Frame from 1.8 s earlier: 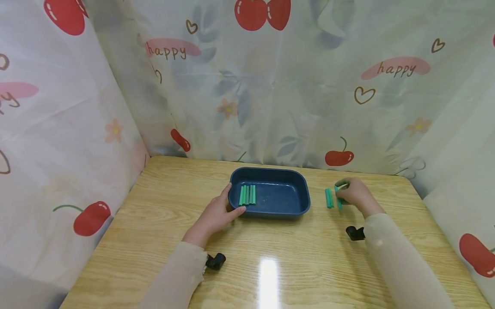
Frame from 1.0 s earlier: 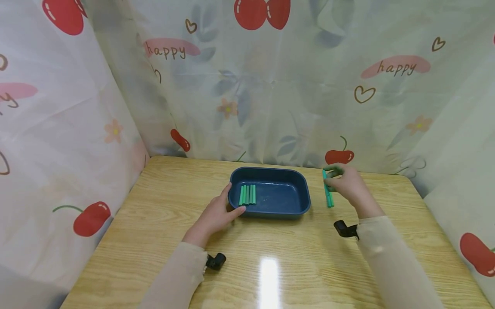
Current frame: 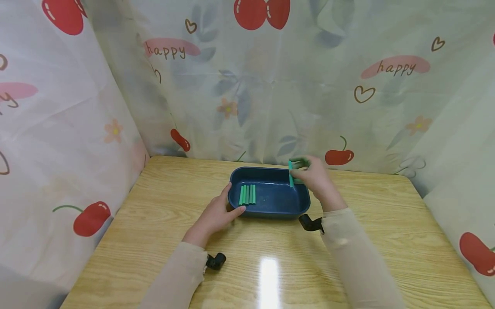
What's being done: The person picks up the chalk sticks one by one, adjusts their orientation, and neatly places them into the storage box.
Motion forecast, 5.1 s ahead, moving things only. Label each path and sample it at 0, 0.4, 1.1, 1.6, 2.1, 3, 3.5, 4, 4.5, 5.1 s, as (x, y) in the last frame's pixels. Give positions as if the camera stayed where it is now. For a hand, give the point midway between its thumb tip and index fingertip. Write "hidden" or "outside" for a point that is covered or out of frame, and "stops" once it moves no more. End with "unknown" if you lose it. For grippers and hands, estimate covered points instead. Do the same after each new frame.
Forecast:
green chalk stick: (291, 174) (281, 177) (267, 182) (263, 187) (261, 191) (258, 194) stops
right hand: (289, 165) (279, 168) (266, 173) (263, 179) (260, 183) (264, 182) (273, 179) (281, 180) (295, 180) (313, 178)

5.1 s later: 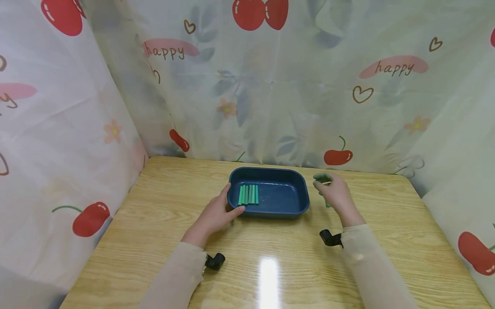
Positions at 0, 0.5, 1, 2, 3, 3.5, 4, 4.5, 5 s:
green chalk stick: (330, 197) (330, 197) (330, 197) (331, 197) (335, 202) (333, 200) (330, 195) (322, 189) (308, 182)
right hand: (312, 178) (325, 181) (326, 184) (326, 187) (329, 194) (328, 192) (324, 186) (318, 178) (304, 173)

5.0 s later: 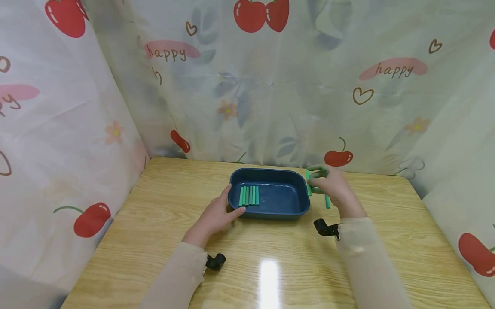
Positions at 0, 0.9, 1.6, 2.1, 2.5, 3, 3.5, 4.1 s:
green chalk stick: (309, 183) (280, 181) (267, 189) (265, 194) (263, 195) stops
right hand: (305, 174) (279, 173) (267, 181) (263, 186) (262, 187) (263, 187) (266, 185) (275, 183)

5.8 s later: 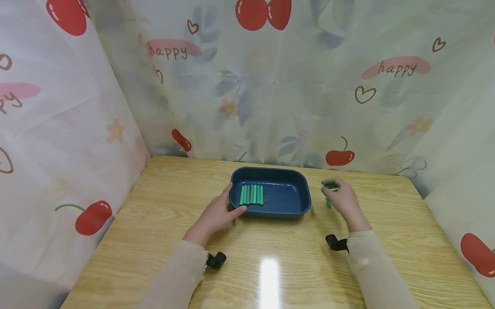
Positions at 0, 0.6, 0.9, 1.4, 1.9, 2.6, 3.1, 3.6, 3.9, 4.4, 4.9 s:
green chalk stick: (329, 202) (329, 202) (329, 202) (328, 199) (330, 200) (334, 199) (332, 192) (325, 187) (316, 184) (300, 180) (282, 182)
right hand: (319, 183) (327, 185) (326, 186) (324, 188) (325, 192) (328, 189) (326, 183) (321, 178) (313, 175) (297, 172) (280, 174)

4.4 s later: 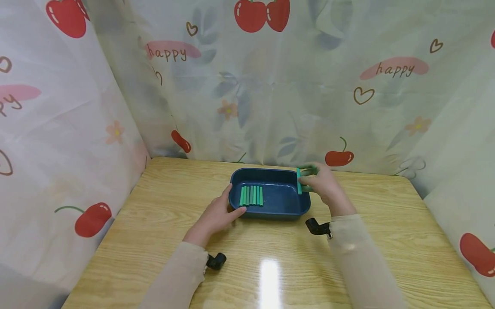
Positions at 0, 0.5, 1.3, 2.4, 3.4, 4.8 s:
green chalk stick: (299, 181) (281, 183) (270, 194) (264, 196) stops
right hand: (297, 172) (280, 175) (268, 185) (266, 188) (281, 185) (299, 196)

